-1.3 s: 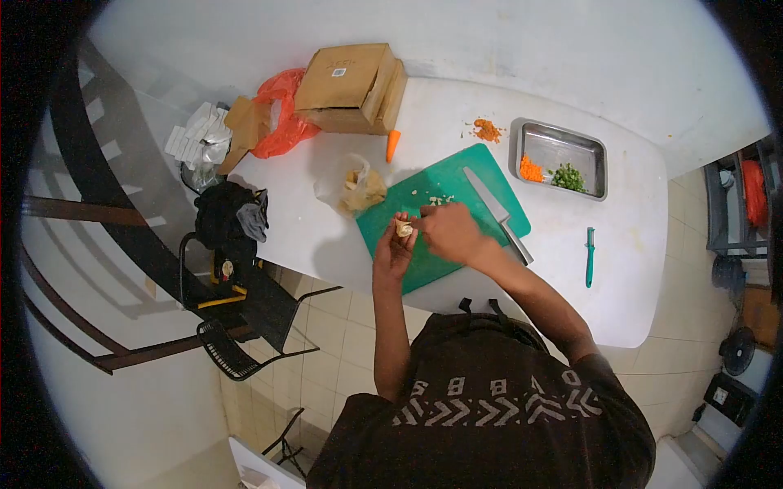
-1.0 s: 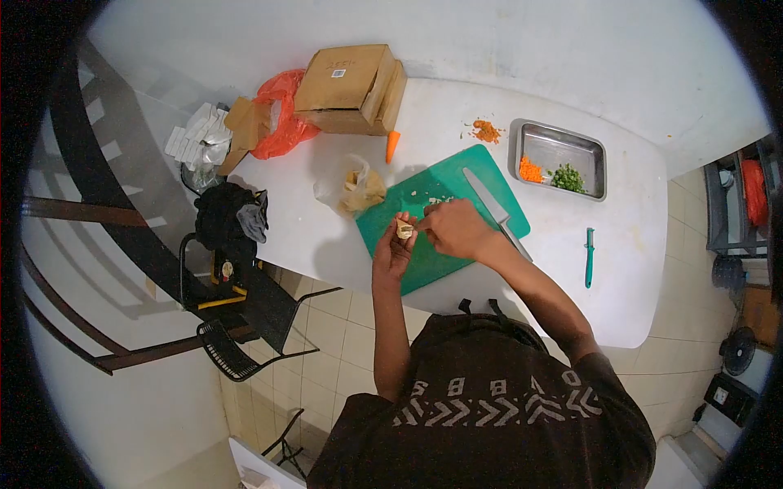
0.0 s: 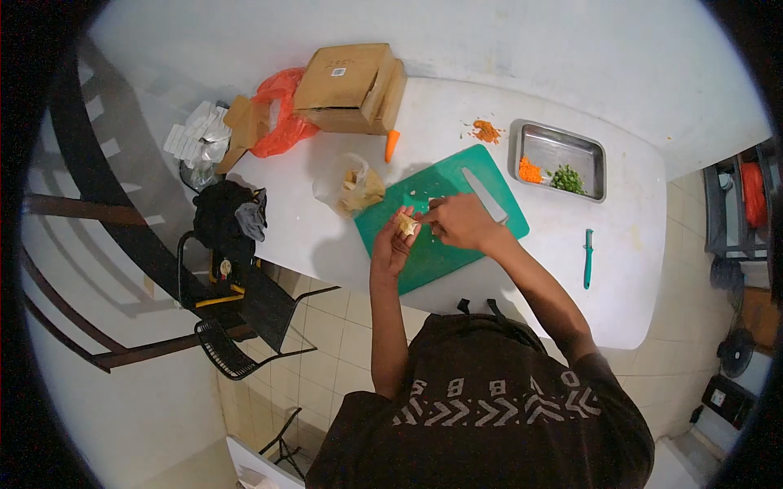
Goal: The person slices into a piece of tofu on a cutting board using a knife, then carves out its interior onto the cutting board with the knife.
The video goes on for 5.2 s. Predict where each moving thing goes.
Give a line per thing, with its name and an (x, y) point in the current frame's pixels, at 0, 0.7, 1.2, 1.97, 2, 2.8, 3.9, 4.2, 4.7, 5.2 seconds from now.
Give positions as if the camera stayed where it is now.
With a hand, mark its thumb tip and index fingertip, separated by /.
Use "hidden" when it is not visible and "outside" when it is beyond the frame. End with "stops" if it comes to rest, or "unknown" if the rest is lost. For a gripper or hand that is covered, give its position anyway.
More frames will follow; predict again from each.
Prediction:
fried tofu wedge: (407, 225) (410, 222) (411, 219) (424, 196) (423, 196) (401, 220) (388, 217) (382, 226) stops
small steel knife: (421, 220) (429, 219) (428, 215) (454, 206) (455, 206) (459, 221) (455, 229) (459, 230) (458, 241) (467, 244)
left hand: (394, 216)/(403, 207) (407, 226)/(402, 202) (406, 214)/(407, 198) (419, 190)/(421, 180) (418, 191)/(420, 181) (390, 218)/(395, 215) (378, 221)/(381, 218) (377, 240)/(373, 235) (420, 243)/(414, 234) (438, 235)/(433, 222)
right hand: (440, 226)/(425, 223) (450, 223)/(432, 219) (449, 217)/(430, 212) (468, 207)/(457, 204) (468, 208)/(457, 205) (466, 228)/(461, 216) (467, 240)/(462, 227) (469, 241)/(465, 230) (466, 252)/(461, 238) (478, 255)/(475, 241)

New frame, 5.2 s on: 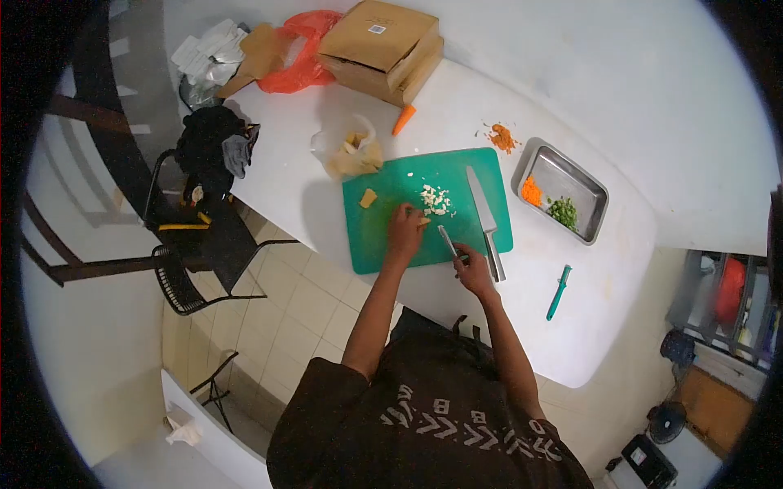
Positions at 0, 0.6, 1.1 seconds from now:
fried tofu wedge: (423, 221) (403, 224) (397, 228)
small steel knife: (449, 243) (432, 234) (432, 244)
left hand: (423, 225)/(422, 211) (396, 225)/(399, 220) (388, 230)/(395, 225)
right hand: (456, 257)/(457, 242) (442, 248)/(436, 246) (446, 256)/(443, 249)

